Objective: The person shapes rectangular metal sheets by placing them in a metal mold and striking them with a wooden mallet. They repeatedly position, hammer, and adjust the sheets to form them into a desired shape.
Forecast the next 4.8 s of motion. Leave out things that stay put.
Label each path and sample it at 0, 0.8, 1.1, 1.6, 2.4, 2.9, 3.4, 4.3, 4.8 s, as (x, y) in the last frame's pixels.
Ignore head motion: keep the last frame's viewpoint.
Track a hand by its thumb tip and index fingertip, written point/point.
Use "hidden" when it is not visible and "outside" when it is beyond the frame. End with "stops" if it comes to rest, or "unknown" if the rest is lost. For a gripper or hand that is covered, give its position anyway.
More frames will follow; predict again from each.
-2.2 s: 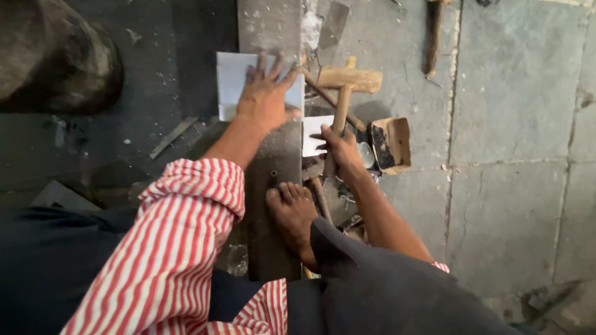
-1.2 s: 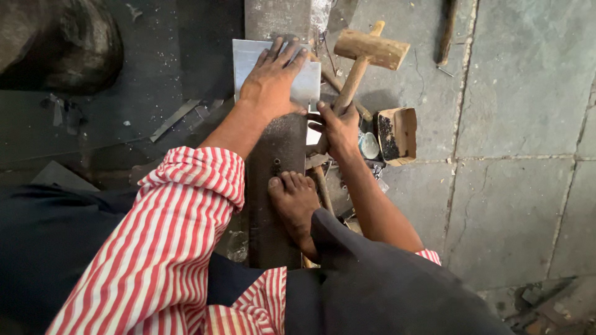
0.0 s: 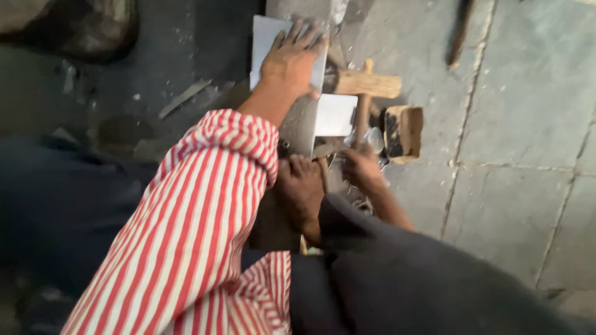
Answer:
wooden mallet: (365, 98) (463, 112) (444, 113) (416, 140) (448, 122) (366, 79) hidden hidden hidden
small bluish metal sheet with folded lip: (288, 56) (291, 56) (289, 56) (293, 71) (399, 59) stops
large metal panel with window and rails: hidden hidden hidden hidden hidden hidden outside (94, 260) hidden
left hand: (313, 101)/(325, 35) (314, 107)/(326, 42) (313, 106)/(327, 42) (302, 51)/(284, 29) (283, 52)/(261, 20) (259, 57)/(255, 56) outside (146, 231)/(137, 247) (121, 210)/(109, 215)
right hand: (349, 144)/(352, 145) (383, 122)/(387, 134) (369, 140)/(373, 146) (353, 165)/(360, 166) (403, 108)/(405, 118) (334, 68)/(341, 77) (357, 141)/(358, 141) (281, 151)/(289, 152) (299, 145)/(306, 156)

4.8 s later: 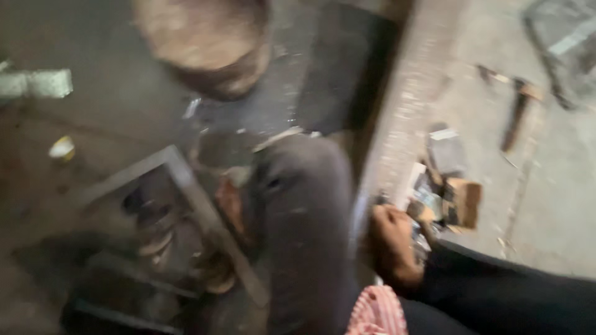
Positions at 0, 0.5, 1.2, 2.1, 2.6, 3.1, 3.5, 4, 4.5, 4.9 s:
wooden mallet: hidden (406, 202) (519, 137) (470, 50) (474, 71) (484, 89) (522, 101) (474, 131) (439, 153) (494, 124)
large metal panel with window and rails: hidden hidden (404, 78) (406, 90) (402, 91) (403, 86) (402, 83) (402, 87) (406, 85) (407, 80)
right hand: (372, 213)/(377, 223) (407, 233)/(412, 225) (486, 176)/(484, 172) (467, 84)/(464, 97) (469, 104)/(463, 124) (467, 128)/(461, 143) (464, 153)/(461, 167) (452, 182)/(450, 189) (426, 198)/(431, 196) (439, 172)/(443, 169)

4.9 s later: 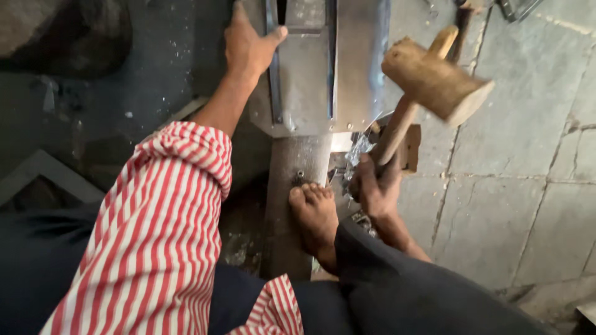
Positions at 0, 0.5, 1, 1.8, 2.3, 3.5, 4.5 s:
wooden mallet: (421, 95) (412, 27) outside outside outside (337, 78) (410, 142)
large metal panel with window and rails: (315, 39) (315, 35) (312, 43) (315, 44) (311, 44) (311, 46) (303, 57)
left hand: (285, 39)/(239, 9) (285, 40)/(241, 10) (284, 42)/(240, 12) (285, 44)/(237, 14) (283, 44)/(239, 17) (282, 41)/(243, 17) (269, 56)/(228, 25)
right hand: (357, 162)/(365, 156) (358, 114)/(363, 122) (364, 75)/(363, 94) (359, 21)/(363, 32) (350, 26)/(357, 32) (353, 143)/(363, 145) (388, 172)/(400, 166)

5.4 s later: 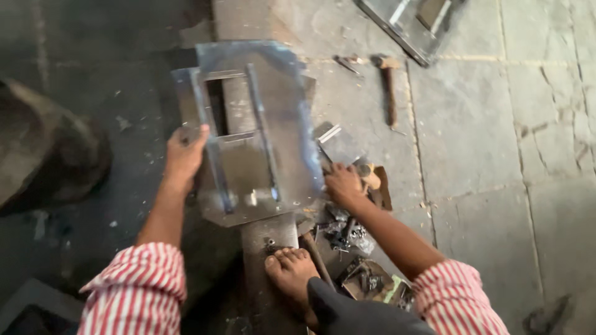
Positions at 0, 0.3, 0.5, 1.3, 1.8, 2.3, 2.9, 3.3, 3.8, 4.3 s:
small shiny metal sliding plate: (328, 181) (351, 175) (374, 129) (231, 141) (246, 161) (243, 129) (245, 96) (255, 76) (234, 68) (190, 135)
large metal panel with window and rails: (253, 133) (258, 129) (263, 128) (255, 126) (261, 120) (261, 116) (266, 115) (258, 98) (182, 64) (168, 121)
left hand: (205, 126)/(197, 128) (207, 119)/(201, 124) (210, 124)/(206, 125) (202, 120)/(203, 127) (199, 115)/(203, 125) (203, 111)/(206, 120) (232, 119)/(207, 112) (213, 72)/(162, 24) (156, 120)/(173, 126) (114, 148)/(125, 152)
right hand: (330, 187)/(326, 176) (359, 181)/(364, 167) (374, 148)/(377, 143) (261, 174)/(257, 162) (256, 194)/(261, 181) (261, 169)/(260, 160) (249, 121)/(254, 95) (344, 19)/(343, 48) (314, 122)/(292, 118) (355, 203)/(383, 197)

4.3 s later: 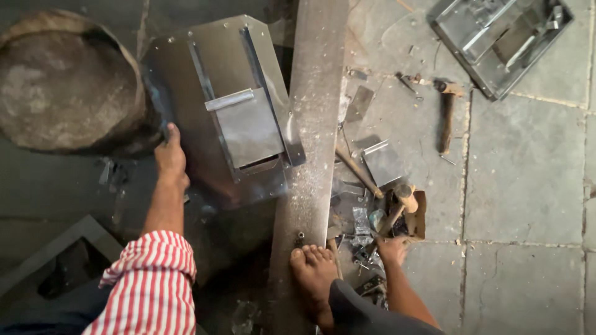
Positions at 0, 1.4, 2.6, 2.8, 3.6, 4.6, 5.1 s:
wooden mallet: (401, 207) (328, 162) (285, 122) (358, 102) (347, 83) (306, 101) (300, 117)
small shiny metal sliding plate: (246, 129) (255, 122) (266, 128) (269, 128) (271, 127) (265, 128) (265, 129)
large metal panel with window and rails: (223, 114) (232, 129) (244, 133) (247, 134) (248, 131) (244, 134) (244, 134)
left hand: (173, 126)/(178, 133) (237, 136)/(165, 119) (243, 132)/(181, 105) (245, 134)/(180, 106) (249, 133)/(185, 102) (247, 130)/(184, 102) (246, 127)/(186, 104)
right hand: (376, 233)/(406, 233) (325, 217)/(326, 227) (315, 156)/(319, 172) (324, 142)/(323, 155) (325, 96)/(332, 100) (315, 143)/(324, 146) (312, 174)/(319, 170)

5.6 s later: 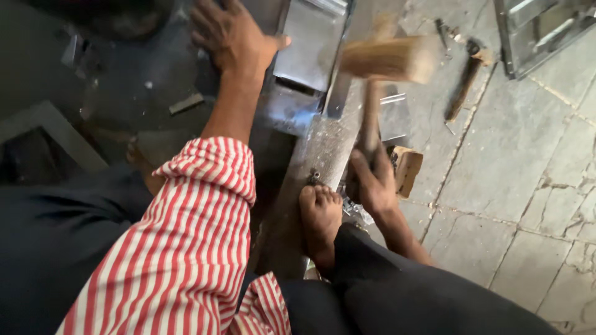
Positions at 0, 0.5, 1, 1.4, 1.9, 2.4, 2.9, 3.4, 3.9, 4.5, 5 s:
wooden mallet: (379, 74) (365, 107) (378, 85) (366, 34) (389, 22) (431, 24) (381, 190) stops
small shiny metal sliding plate: (310, 42) (305, 40) (311, 42) (308, 44) (313, 46) (310, 46) (356, 36) (512, 18) (465, 40) outside (363, 71)
large metal panel with window and rails: (282, 45) (278, 43) (285, 45) (284, 46) (288, 45) (290, 45) (359, 35) (512, 24) (474, 47) (591, 35) (330, 75)
left hand: (287, 36)/outside (282, 34)/outside (283, 37)/outside (283, 38)/outside (285, 41)/outside (265, 32)/outside (293, 39)/(277, 48) (391, 82)/(390, 52) (382, 89)/(362, 72) (530, 186)/(508, 117) (250, 92)/(235, 81)
right hand: (351, 151)/(358, 136) (344, 176)/(348, 169) (349, 157)/(356, 144) (357, 108)/(364, 110) (375, 55)/(380, 56) (393, 93)/(395, 99) (365, 148)/(369, 135) (436, 96)/(456, 84) (405, 101)/(425, 80) (473, 155)/(498, 90) (405, 105)/(392, 104)

